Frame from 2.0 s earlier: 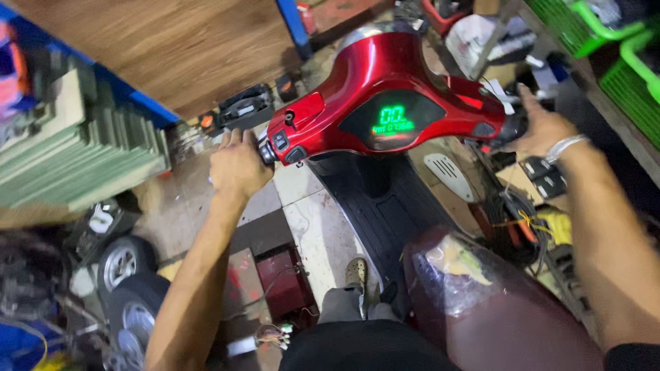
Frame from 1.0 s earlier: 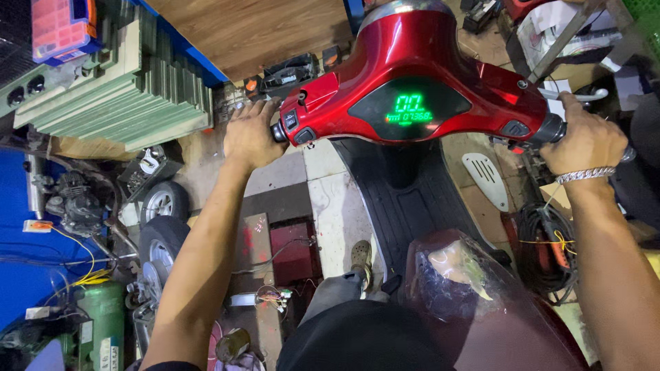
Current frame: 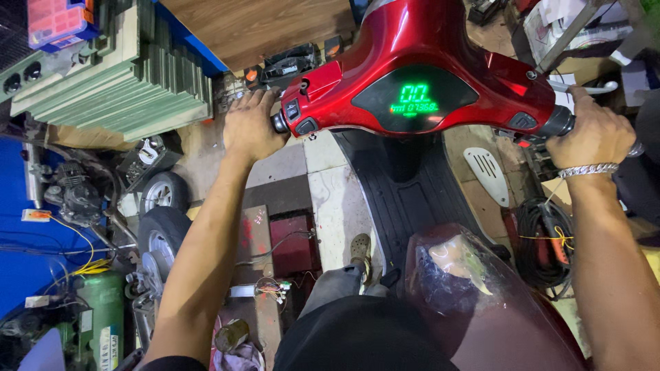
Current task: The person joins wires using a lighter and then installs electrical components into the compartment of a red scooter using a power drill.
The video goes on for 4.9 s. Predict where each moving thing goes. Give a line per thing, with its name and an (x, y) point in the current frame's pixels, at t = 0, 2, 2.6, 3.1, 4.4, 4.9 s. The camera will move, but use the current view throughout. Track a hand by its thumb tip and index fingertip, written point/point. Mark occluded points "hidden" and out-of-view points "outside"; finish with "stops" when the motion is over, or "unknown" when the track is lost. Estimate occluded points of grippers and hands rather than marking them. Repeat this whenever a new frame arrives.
left hand: (285, 129)/(275, 90) (308, 297)/(309, 287) (285, 338)/(286, 336) outside outside (287, 363)/(289, 359)

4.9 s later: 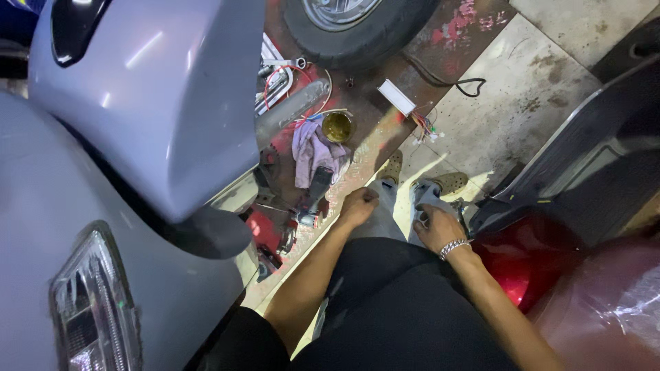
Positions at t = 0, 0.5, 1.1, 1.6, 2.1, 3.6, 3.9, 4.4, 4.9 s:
black and red cordless drill: (317, 190) (317, 190) (333, 217) (453, 308) outside outside (468, 362) outside outside
maroon scooter seat: (603, 309) (603, 309) (603, 309) (603, 309) (544, 359) outside stops
left hand: (376, 201)/(374, 196) (327, 206)/(324, 206) (324, 231)/(328, 233) (437, 331)/(417, 290) outside outside (548, 330)/(550, 320) (561, 281)/(554, 274) (522, 265)/(519, 263)
right hand: (414, 223)/(419, 204) (415, 225)/(418, 209) (385, 254)/(383, 236) (430, 313)/(450, 298) outside (446, 368)/(450, 366) (435, 349)/(440, 351) (432, 366)/(440, 363) outside

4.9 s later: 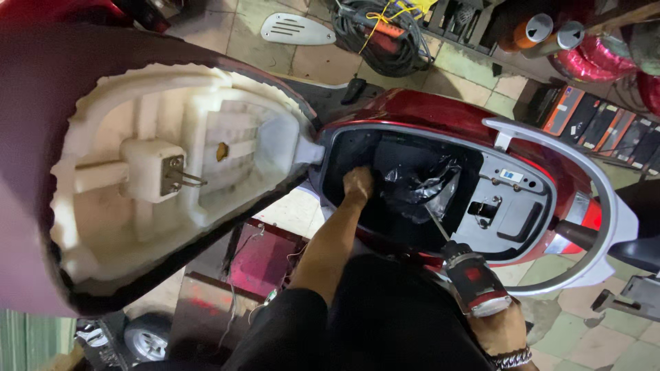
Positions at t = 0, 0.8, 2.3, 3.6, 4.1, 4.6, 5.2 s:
black and red cordless drill: (472, 280) (437, 238) (362, 224) (349, 209) (347, 197) (349, 196) (348, 191)
left hand: (365, 176)/(366, 173) (353, 171)/(358, 170) (349, 186)/(348, 189) (345, 194)/(338, 190) (342, 187)/(337, 184) (342, 187)/(337, 185) (348, 168)/(346, 164)
right hand: (468, 307)/(474, 289) (430, 265)/(445, 247) (381, 241)/(380, 211) (350, 229)/(360, 215) (348, 223)/(357, 213) (351, 217)/(358, 214) (356, 206)/(369, 192)

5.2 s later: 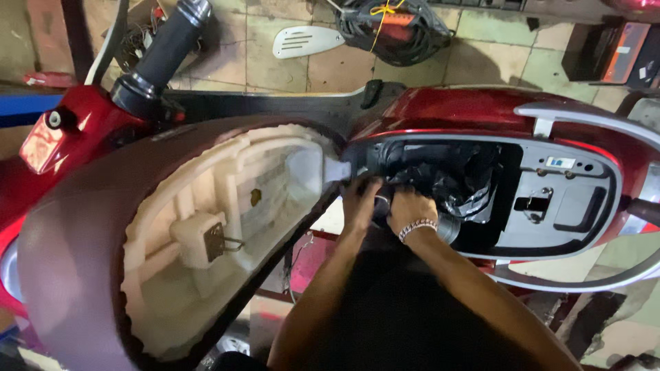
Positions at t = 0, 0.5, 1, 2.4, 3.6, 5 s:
black and red cordless drill: (381, 203) (418, 209) (436, 216) (423, 217) (386, 186) (405, 175)
left hand: (377, 181)/(375, 176) (400, 130)/(385, 133) (381, 155)/(383, 155) (380, 160)/(388, 162) (372, 147)/(380, 143) (387, 153)/(396, 150)
right hand: (392, 217)/(402, 200) (422, 232)/(443, 229) (440, 236)/(456, 228) (431, 239)/(450, 221) (397, 200)/(408, 191) (399, 193)/(423, 177)

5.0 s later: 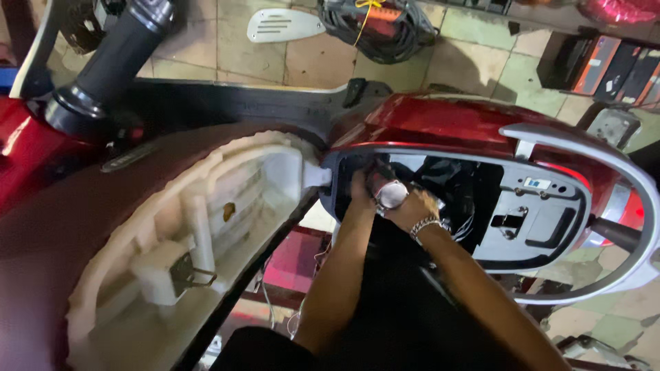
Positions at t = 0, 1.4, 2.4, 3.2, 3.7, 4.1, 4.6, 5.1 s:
black and red cordless drill: (386, 188) (364, 204) (368, 184) (366, 189) (391, 188) (390, 186) (367, 190) (365, 191)
left hand: (367, 162)/(377, 159) (358, 177)/(368, 178) (359, 160)/(374, 157) (355, 164)/(375, 164) (379, 162)/(386, 161) (378, 163)/(383, 163) (359, 167)/(373, 165) (358, 166)/(372, 164)
right hand: (380, 207)/(403, 190) (372, 225)/(382, 214) (370, 209)/(389, 196) (373, 211)/(390, 194) (374, 202)/(396, 195) (376, 206)/(399, 195) (372, 213)/(389, 200) (371, 209)/(390, 194)

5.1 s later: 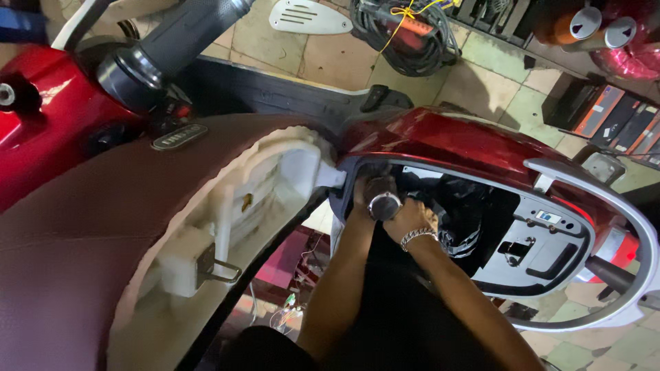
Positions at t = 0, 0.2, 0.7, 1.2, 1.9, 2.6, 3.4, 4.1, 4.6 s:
black and red cordless drill: (382, 199) (388, 194) (380, 199) (383, 197) (382, 193) (384, 196) (409, 313) outside outside
maroon scooter seat: (153, 245) (153, 245) (153, 245) (153, 245) (153, 245) (153, 245) (342, 316) (507, 307) (507, 307)
left hand: (374, 173)/(388, 173) (376, 171)/(390, 171) (371, 173)/(382, 172) (371, 171)/(370, 183) (373, 168)/(375, 176) (374, 171)/(383, 170) outside outside outside
right hand: (387, 218)/(405, 206) (389, 213)/(411, 200) (393, 215)/(408, 205) (393, 217)/(406, 204) (392, 213)/(405, 202) (402, 211)/(410, 206) (421, 333)/(424, 308) outside (610, 313)/(652, 307)

